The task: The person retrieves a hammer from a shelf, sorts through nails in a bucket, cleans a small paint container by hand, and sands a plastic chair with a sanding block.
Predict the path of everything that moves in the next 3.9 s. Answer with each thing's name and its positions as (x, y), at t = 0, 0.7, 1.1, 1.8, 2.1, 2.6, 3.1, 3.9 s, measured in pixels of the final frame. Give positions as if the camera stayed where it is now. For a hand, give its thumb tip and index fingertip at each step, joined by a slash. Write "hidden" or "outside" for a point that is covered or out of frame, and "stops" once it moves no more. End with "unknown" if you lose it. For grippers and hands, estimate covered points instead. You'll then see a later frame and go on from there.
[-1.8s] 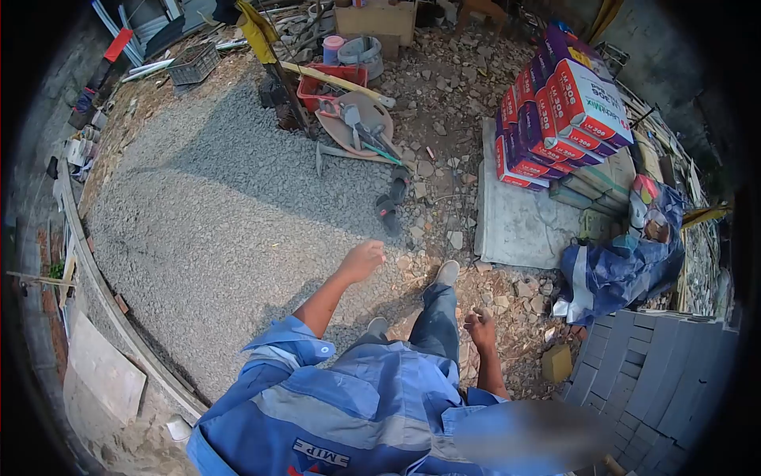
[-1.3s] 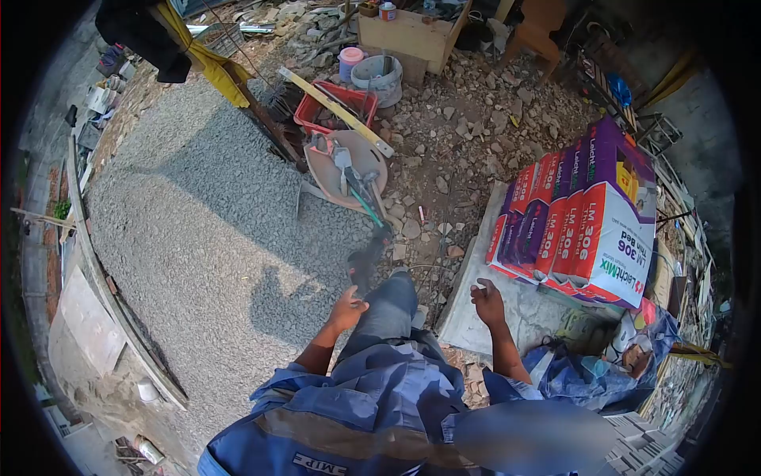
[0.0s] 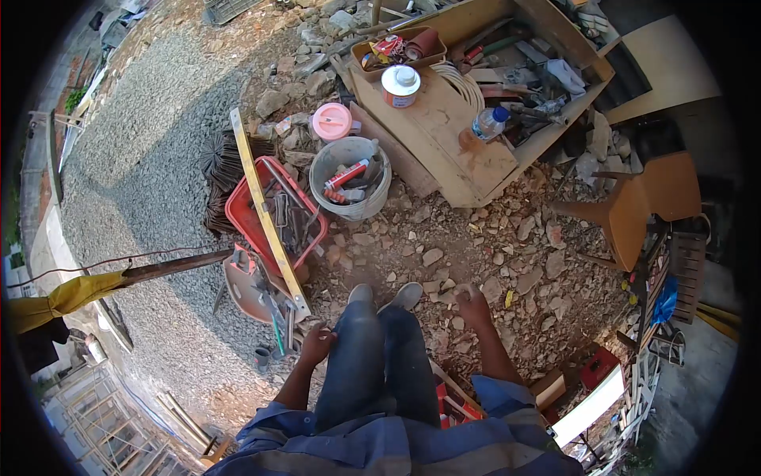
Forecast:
long reddish-brown wooden-handled tool: hidden (465, 51) (465, 51) (465, 51) (465, 51) (454, 49) (439, 57) (439, 57)
left hand: (335, 337)/(325, 325) (427, 116)/(421, 130) (419, 117)/(415, 133) (422, 114)/(415, 130) (421, 116)/(415, 131) (423, 113)/(418, 130) (417, 125)/(411, 144) (418, 126)/(416, 138)
right hand: (458, 293)/(461, 288) (505, 144)/(509, 146) (506, 126)/(507, 124) (467, 91)/(471, 72) (466, 68)/(468, 76) (462, 104)/(461, 91) (462, 116)/(456, 98) (432, 67)/(435, 68)

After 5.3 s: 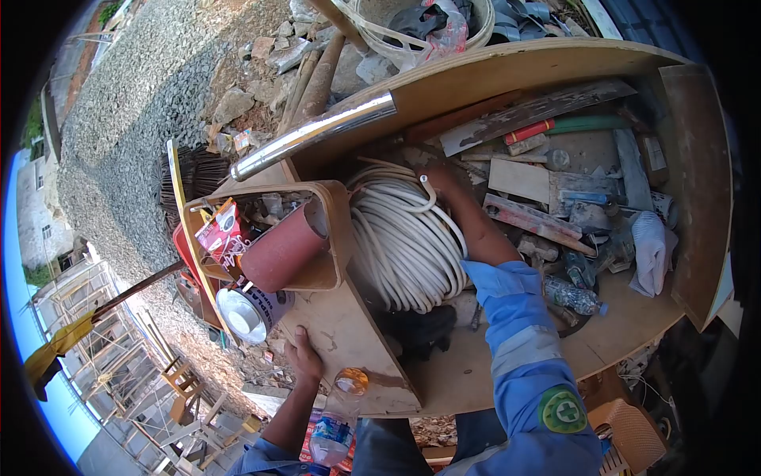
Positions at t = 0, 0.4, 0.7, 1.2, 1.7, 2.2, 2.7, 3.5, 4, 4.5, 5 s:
coil of white cable: (404, 238) (423, 259) stops
claw hammer with wooden handle: hidden hidden hidden hidden hidden (483, 407) outside (303, 416) (283, 422) (277, 419) (336, 435)
left hand: (300, 328)/(304, 322) (301, 327)/(299, 319) (303, 330)/(301, 322) (298, 332)/(299, 326) (298, 335)/(295, 328) (289, 339)/(292, 330) (335, 438)/(336, 421) (264, 409)/(295, 405) (276, 423)/(283, 414) (279, 418)/(283, 408) (325, 449)/(334, 431)
right hand: (414, 170)/(418, 175) (401, 171)/(407, 168) (410, 178)/(417, 173) (420, 181)/(426, 173) (495, 183)/(495, 168) (474, 413)/(493, 400) outside (308, 437)/(318, 438) (296, 449)/(306, 456) (277, 438)/(287, 449) (342, 454)/(359, 453)

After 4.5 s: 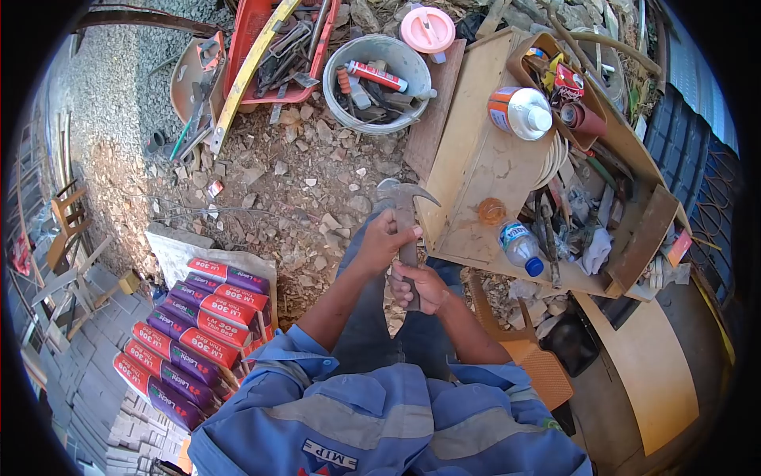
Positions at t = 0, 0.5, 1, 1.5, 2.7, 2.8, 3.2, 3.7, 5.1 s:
claw hammer with wooden handle: (405, 232) (432, 271) (473, 307) (515, 331) (537, 319) (545, 317) (546, 303) (554, 334) (342, 406)
left hand: (417, 230)/(412, 220) (418, 287)/(417, 269) (440, 293)/(434, 278) (534, 334)/(529, 328) (564, 331)/(558, 329) (576, 330)/(569, 329) (572, 314)/(563, 315) (569, 329)/(556, 329) (338, 419)/(340, 401)
right hand: (397, 259)/(404, 277) (440, 292)/(445, 296) (474, 323)/(480, 321) (499, 342)/(500, 337) (523, 315)/(518, 319) (528, 313)/(523, 316) (537, 301)/(530, 303) (528, 313)/(527, 314) (352, 408)/(349, 399)

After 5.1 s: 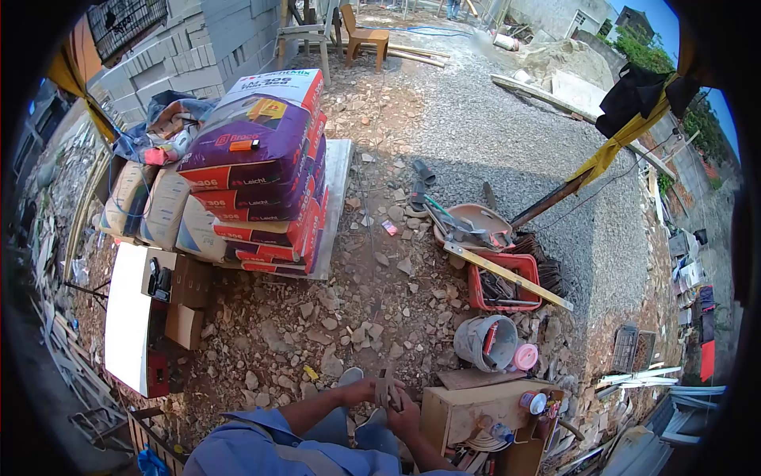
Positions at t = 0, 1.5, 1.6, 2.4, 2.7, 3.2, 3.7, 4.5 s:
claw hammer with wooden handle: (388, 390) (380, 425) (395, 403) (440, 368) (467, 327) (482, 265) (431, 161) (427, 112)
left hand: (387, 392)/(400, 387) (355, 431)/(378, 424) (375, 405)/(402, 393) (443, 357)/(452, 360) (476, 314)/(478, 317) (483, 252)/(491, 252) (437, 145)/(445, 149) (435, 91)/(436, 97)
right hand: (385, 400)/(392, 394) (404, 416)/(409, 409) (410, 405)/(418, 399) (447, 382)/(454, 381) (462, 345)/(467, 342) (481, 283)/(487, 276) (427, 182)/(434, 183) (424, 131)/(427, 135)

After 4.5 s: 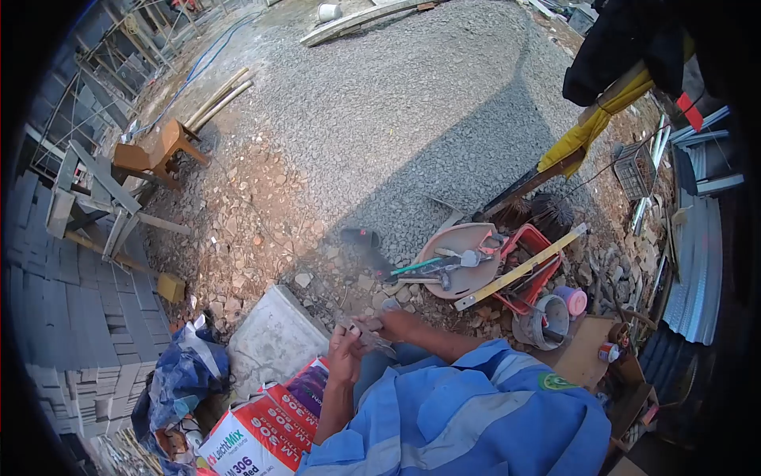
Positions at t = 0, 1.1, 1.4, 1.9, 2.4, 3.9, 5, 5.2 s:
claw hammer with wooden handle: (364, 330) (571, 341) (616, 335) (644, 266) (657, 197) (627, 66) (607, 30) (602, 28)
left hand: (356, 331)/(358, 320) (583, 330)/(582, 327) (636, 323)/(633, 323) (655, 252)/(652, 259) (656, 183)/(657, 190) (624, 58)/(623, 58) (604, 26)/(603, 27) (599, 25)/(598, 25)
right hand: (378, 333)/(380, 323) (562, 357)/(563, 359) (603, 350)/(607, 347) (636, 278)/(636, 284) (659, 209)/(659, 215) (630, 72)/(630, 76) (620, 64)/(621, 67) (615, 58)/(616, 62)

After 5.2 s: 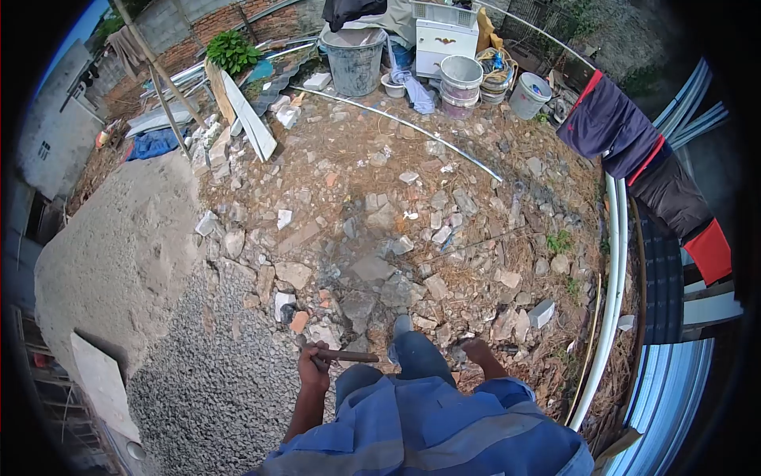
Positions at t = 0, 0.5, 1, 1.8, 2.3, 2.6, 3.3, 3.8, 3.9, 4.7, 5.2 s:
claw hammer with wooden handle: (337, 355) (352, 180) (345, 94) (399, 62) (384, 102) (386, 120) (384, 117) (394, 121) (391, 117) (387, 126) (389, 125)
small white bucket of nails: (394, 86) (394, 86) (394, 86) (394, 86) (394, 86) (394, 86) (388, 83) (383, 89) (376, 96) (369, 129) (369, 129)
left hand: (313, 354)/(312, 347) (326, 178)/(328, 176) (325, 90)/(329, 92) (387, 57)/(391, 60) (373, 103)/(377, 105) (374, 125)/(377, 125) (378, 119)/(381, 122) (385, 125)/(390, 127) stops
right hand: (457, 350)/(464, 352) (433, 183)/(437, 188) (408, 104)/(414, 112) (433, 72)/(438, 77) (421, 97)/(428, 98) (394, 97)/(399, 98) (385, 89)/(388, 86) (382, 82)/(387, 82) (375, 85)/(378, 86) (398, 108)/(403, 99) (406, 95)/(407, 93)

